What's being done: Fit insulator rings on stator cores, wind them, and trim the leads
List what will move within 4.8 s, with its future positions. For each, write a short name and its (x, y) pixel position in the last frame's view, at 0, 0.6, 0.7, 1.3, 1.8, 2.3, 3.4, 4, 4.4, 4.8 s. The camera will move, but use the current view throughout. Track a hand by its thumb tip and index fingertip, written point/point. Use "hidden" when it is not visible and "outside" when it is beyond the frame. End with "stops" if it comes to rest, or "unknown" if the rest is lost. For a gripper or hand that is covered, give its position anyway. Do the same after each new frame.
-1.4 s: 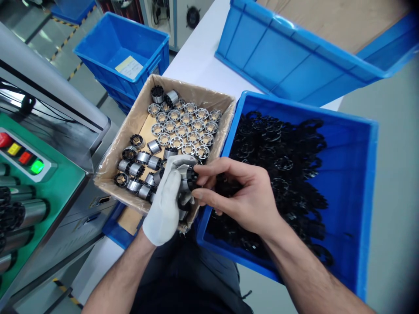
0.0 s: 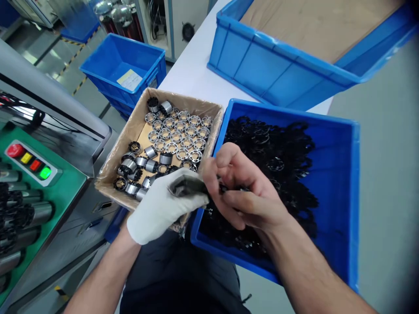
steel stator core: hidden hidden hidden (158, 142) (174, 178) (178, 178) (186, 189) (170, 179) (173, 174) (179, 178)
steel stator core: hidden hidden hidden (150, 125) (176, 196) (179, 198) hidden hidden (173, 191) (176, 197)
black insulator ring: hidden (205, 162) (204, 156) (203, 173) (190, 177) (184, 177) (188, 181) (160, 177) stops
black insulator ring: hidden (232, 173) (226, 180) (233, 180) (218, 182) (212, 182) (211, 188) (189, 177) stops
left hand: (214, 195)/(208, 188) (153, 136)/(156, 129) (152, 135)/(157, 127) (158, 138)/(158, 126) (157, 162)/(181, 163) (167, 166)/(187, 159) (214, 196)/(203, 187) (186, 177)/(186, 169) (157, 159)/(174, 160) (169, 164)/(187, 159)
right hand: (215, 195)/(222, 171) (194, 173)/(203, 158) (202, 166)/(202, 147) (193, 200)/(201, 160) (181, 200)/(191, 167) (174, 191)/(182, 171) (215, 172)/(200, 168) (184, 193)/(193, 185) (182, 196)/(187, 166) (181, 196)/(183, 168)

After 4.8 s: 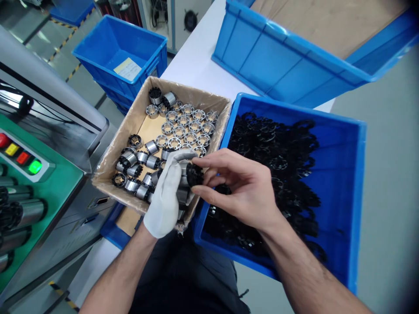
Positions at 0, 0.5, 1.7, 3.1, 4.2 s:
steel stator core: (184, 175) (170, 173) hidden hidden hidden
steel stator core: (181, 195) hidden (172, 178) (164, 176) (178, 184)
handful of black insulator rings: hidden hidden (258, 127) (206, 179) (211, 184)
left hand: (175, 160)/(192, 155) (182, 173)/(179, 160) (178, 153)/(185, 162) (183, 173)/(178, 171) (167, 163)/(186, 159)
right hand: (188, 195)/(192, 165) (213, 159)/(212, 137) (247, 136)/(246, 127) (189, 194)/(192, 180) (175, 205)/(181, 178)

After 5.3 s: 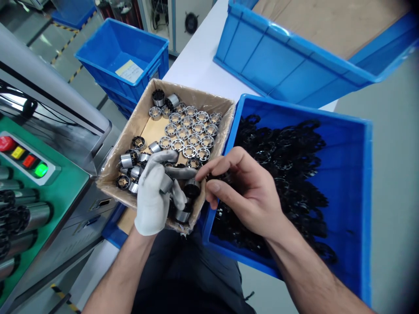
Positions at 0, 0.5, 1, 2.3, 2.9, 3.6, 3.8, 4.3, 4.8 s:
steel stator core: (166, 183) (172, 187) (183, 176) (184, 184) (182, 182) (162, 150) (157, 142) (148, 129) (148, 129)
steel stator core: hidden hidden hidden hidden hidden hidden hidden (175, 160) (181, 171)
steel stator core: hidden hidden hidden hidden hidden hidden hidden (169, 140) (180, 190)
handful of black insulator rings: (219, 181) (215, 177) (223, 183) (222, 189) (221, 189) (234, 156) (225, 156) (227, 170) (202, 176)
left hand: (166, 156)/(171, 168) (198, 185)/(194, 177) (174, 167)/(191, 164) (170, 171)/(189, 157) (172, 172)/(188, 159) (163, 136)/(166, 128) (164, 137)/(168, 133) (169, 147)/(179, 138) (165, 160)/(191, 162)
right hand: (204, 182)/(214, 178) (199, 184)/(196, 171) (186, 199)/(203, 172) (183, 207)/(194, 183) (181, 203)/(187, 184) (217, 155)/(216, 151) (219, 161)/(209, 137) (224, 184)/(240, 174) (194, 192)/(199, 165)

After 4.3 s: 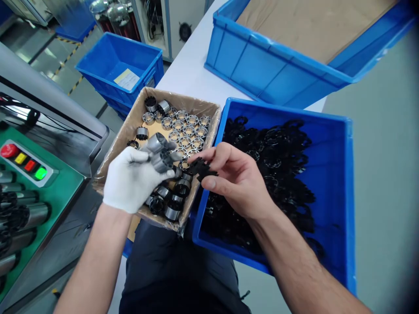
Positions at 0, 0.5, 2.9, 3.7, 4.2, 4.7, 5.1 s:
steel stator core: (162, 161) (168, 171) (171, 172) (161, 171) (154, 137) stops
steel stator core: (156, 143) (168, 189) (171, 190) (172, 176) (172, 169) (163, 168) (161, 173)
handful of black insulator rings: (202, 168) (184, 175) (181, 173) hidden hidden hidden hidden
handful of black insulator rings: hidden hidden hidden hidden (229, 151) (222, 161) (222, 159)
left hand: (156, 149)/(166, 141) (153, 162)/(179, 163) (157, 160)/(173, 155) (170, 169)/(165, 154) (185, 167)/(183, 151) (179, 170)/(177, 152) (161, 155)/(165, 158)
right hand: (195, 180)/(216, 172) (178, 189)/(180, 165) (174, 193)/(181, 167) (197, 162)/(198, 142) (218, 159)/(223, 144) (215, 164)/(214, 156) (217, 165)/(212, 157)

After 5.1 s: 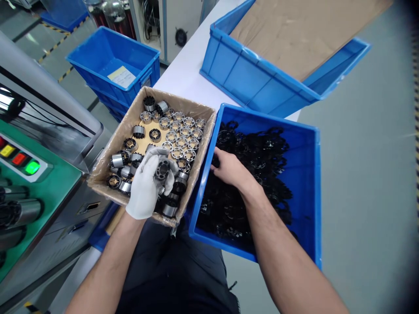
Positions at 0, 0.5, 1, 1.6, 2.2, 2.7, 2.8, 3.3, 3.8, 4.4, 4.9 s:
steel stator core: (162, 170) (161, 165) (171, 172) (174, 173) (160, 174) (169, 171) (171, 171) (177, 172) (177, 176) hidden hidden
handful of black insulator rings: (215, 160) (247, 149) (203, 173) (204, 174) (212, 164) (198, 170) (198, 172) (203, 172) (202, 176) (211, 155) (202, 151)
left hand: (164, 152)/(166, 156) (170, 159)/(167, 151) (160, 160)/(179, 157) (167, 165)/(183, 155) (171, 160)/(172, 166) unknown
right hand: (210, 166)/(206, 157) (225, 150)/(229, 144) (185, 179)/(181, 163) (174, 186)/(179, 166) (190, 177)/(198, 161) (184, 182)/(189, 167) (183, 179)/(189, 169) (188, 168)/(182, 167) (188, 170)/(182, 172) (202, 148)/(207, 144) (203, 161)/(198, 142)

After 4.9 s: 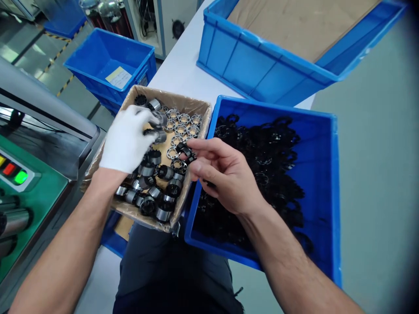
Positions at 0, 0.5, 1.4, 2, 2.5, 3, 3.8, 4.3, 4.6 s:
steel stator core: (157, 135) (160, 171) (167, 177) (153, 165) (166, 173) (167, 175) (133, 155) (133, 129) (133, 129)
steel stator core: (159, 120) (157, 188) (164, 198) (153, 183) (161, 191) (161, 194) (132, 167) (153, 167) (155, 169)
handful of black insulator rings: (187, 154) (198, 176) (190, 180) (184, 165) (165, 173) (168, 175) hidden hidden hidden
left hand: (156, 134)/(157, 126) (142, 156)/(163, 151) (164, 169)/(176, 158) (138, 154)/(156, 146) (151, 164)/(166, 152) (154, 164)/(171, 156) (152, 156)/(131, 133) (166, 170)/(161, 150) (166, 170)/(168, 154)
right hand: (186, 166)/(184, 144) (167, 194)/(174, 163) (161, 194)/(168, 169) (185, 160)/(175, 164) (162, 190)/(162, 165) (160, 193)/(166, 167) (208, 174)/(208, 161) (200, 195)/(201, 178) (209, 190)/(203, 180)

